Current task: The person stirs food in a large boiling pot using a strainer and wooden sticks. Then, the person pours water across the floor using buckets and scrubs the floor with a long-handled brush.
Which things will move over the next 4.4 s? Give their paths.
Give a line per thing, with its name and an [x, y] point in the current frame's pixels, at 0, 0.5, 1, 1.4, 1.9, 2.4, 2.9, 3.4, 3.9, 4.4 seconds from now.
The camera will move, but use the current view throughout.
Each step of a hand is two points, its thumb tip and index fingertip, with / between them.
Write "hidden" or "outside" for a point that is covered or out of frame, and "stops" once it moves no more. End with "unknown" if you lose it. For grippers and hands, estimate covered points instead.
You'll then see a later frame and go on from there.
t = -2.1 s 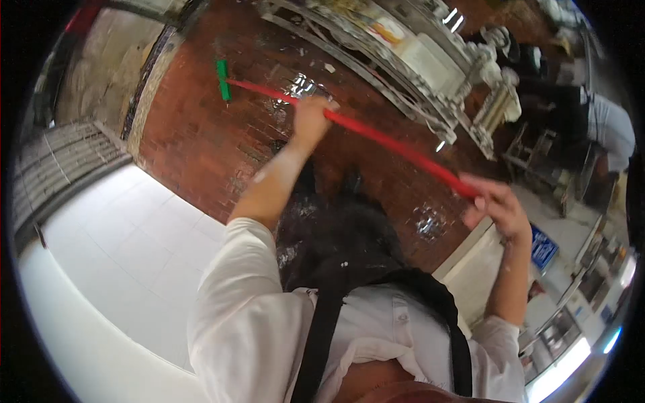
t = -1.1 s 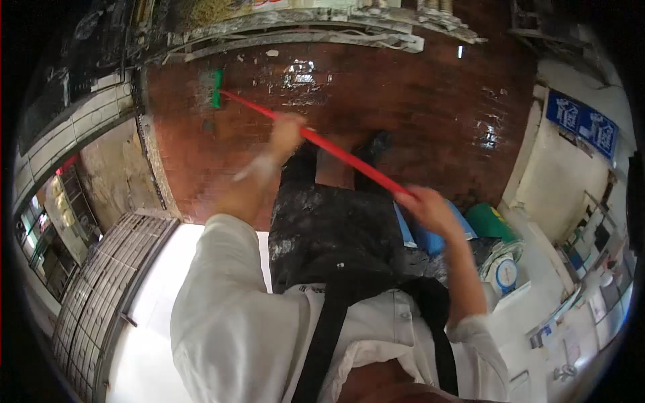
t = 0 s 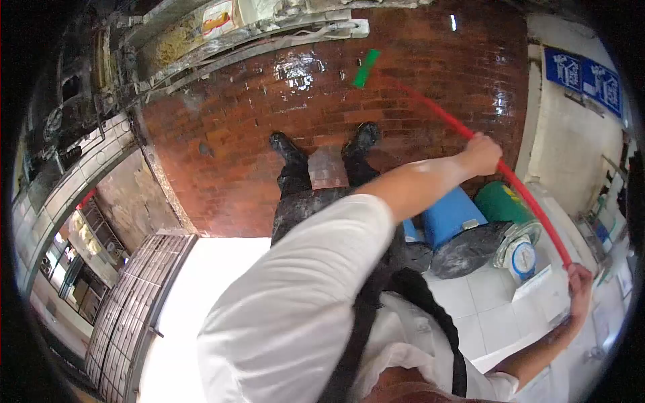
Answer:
long red-handled brush with green head: [462, 129] [308, 96] [240, 99] [210, 118] [187, 152] [171, 172] [152, 180] [145, 182] [149, 183] [167, 204]
left hand: [494, 167]/[490, 160] [349, 110]/[342, 109] [281, 101]/[280, 101] [256, 119]/[252, 122] [235, 156]/[232, 156] [209, 171]/[206, 170] [189, 177]/[184, 178] [176, 180]/[175, 182] [190, 190]/[189, 191] [195, 204]/[192, 203]
right hand: [573, 267]/[569, 270] [451, 176]/[451, 174] [350, 141]/[362, 140] [288, 191]/[301, 184] [239, 230]/[251, 223] [217, 230]/[227, 226] [189, 243]/[197, 238] [174, 239]/[181, 232] [185, 251]/[191, 245] [202, 272]/[207, 268]

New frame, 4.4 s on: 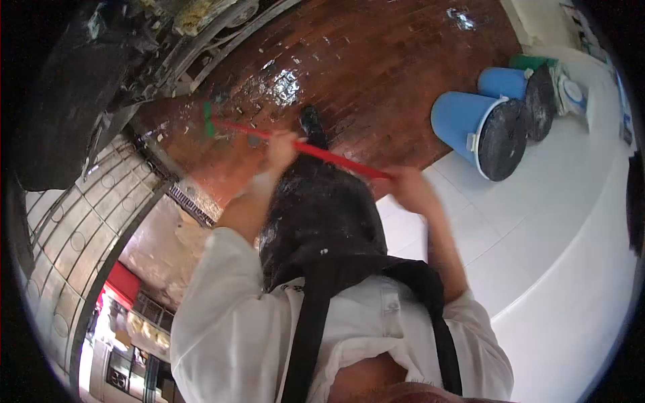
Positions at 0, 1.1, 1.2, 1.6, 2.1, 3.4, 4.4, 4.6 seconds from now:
long red-handled brush with green head: [268, 136] [280, 242] [269, 245] [174, 204] [183, 226] [192, 233] [121, 173] [124, 181]
left hand: [301, 141]/[295, 143] [307, 260]/[308, 258] [296, 261]/[296, 259] [199, 203]/[197, 195] [208, 222]/[206, 218] [214, 245]/[216, 242] [138, 172]/[135, 171] [147, 182]/[144, 180]
right hand: [382, 181]/[382, 178] [350, 339]/[352, 333] [331, 336]/[333, 331] [221, 268]/[225, 263] [228, 288]/[231, 283] [240, 302]/[244, 297] [147, 223]/[151, 218] [153, 236]/[154, 229]

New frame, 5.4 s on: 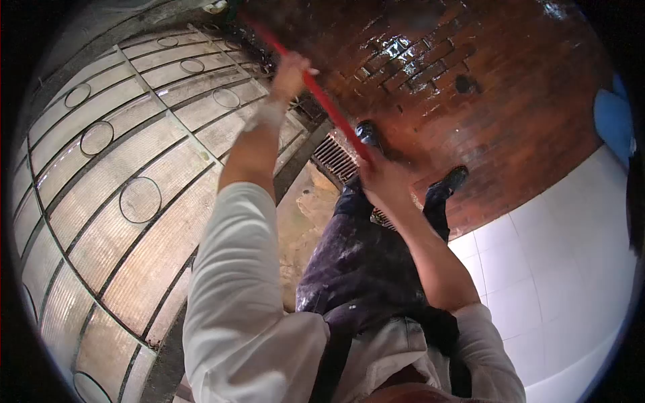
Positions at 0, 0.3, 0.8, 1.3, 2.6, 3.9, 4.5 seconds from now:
long red-handled brush with green head: [283, 52] [296, 51] [299, 51] [313, 55] [391, 91] [398, 152] [400, 138]
left hand: [313, 73]/[306, 71] [335, 74]/[328, 72] [342, 66]/[331, 69] [355, 69]/[341, 73] [443, 110]/[429, 112] [444, 160]/[433, 165] [438, 151]/[424, 153]
right hand: [362, 160]/[365, 150] [399, 185]/[400, 167] [414, 191]/[418, 168] [422, 201]/[426, 185] [520, 271]/[519, 254] [508, 301]/[512, 285] [489, 299]/[496, 275]

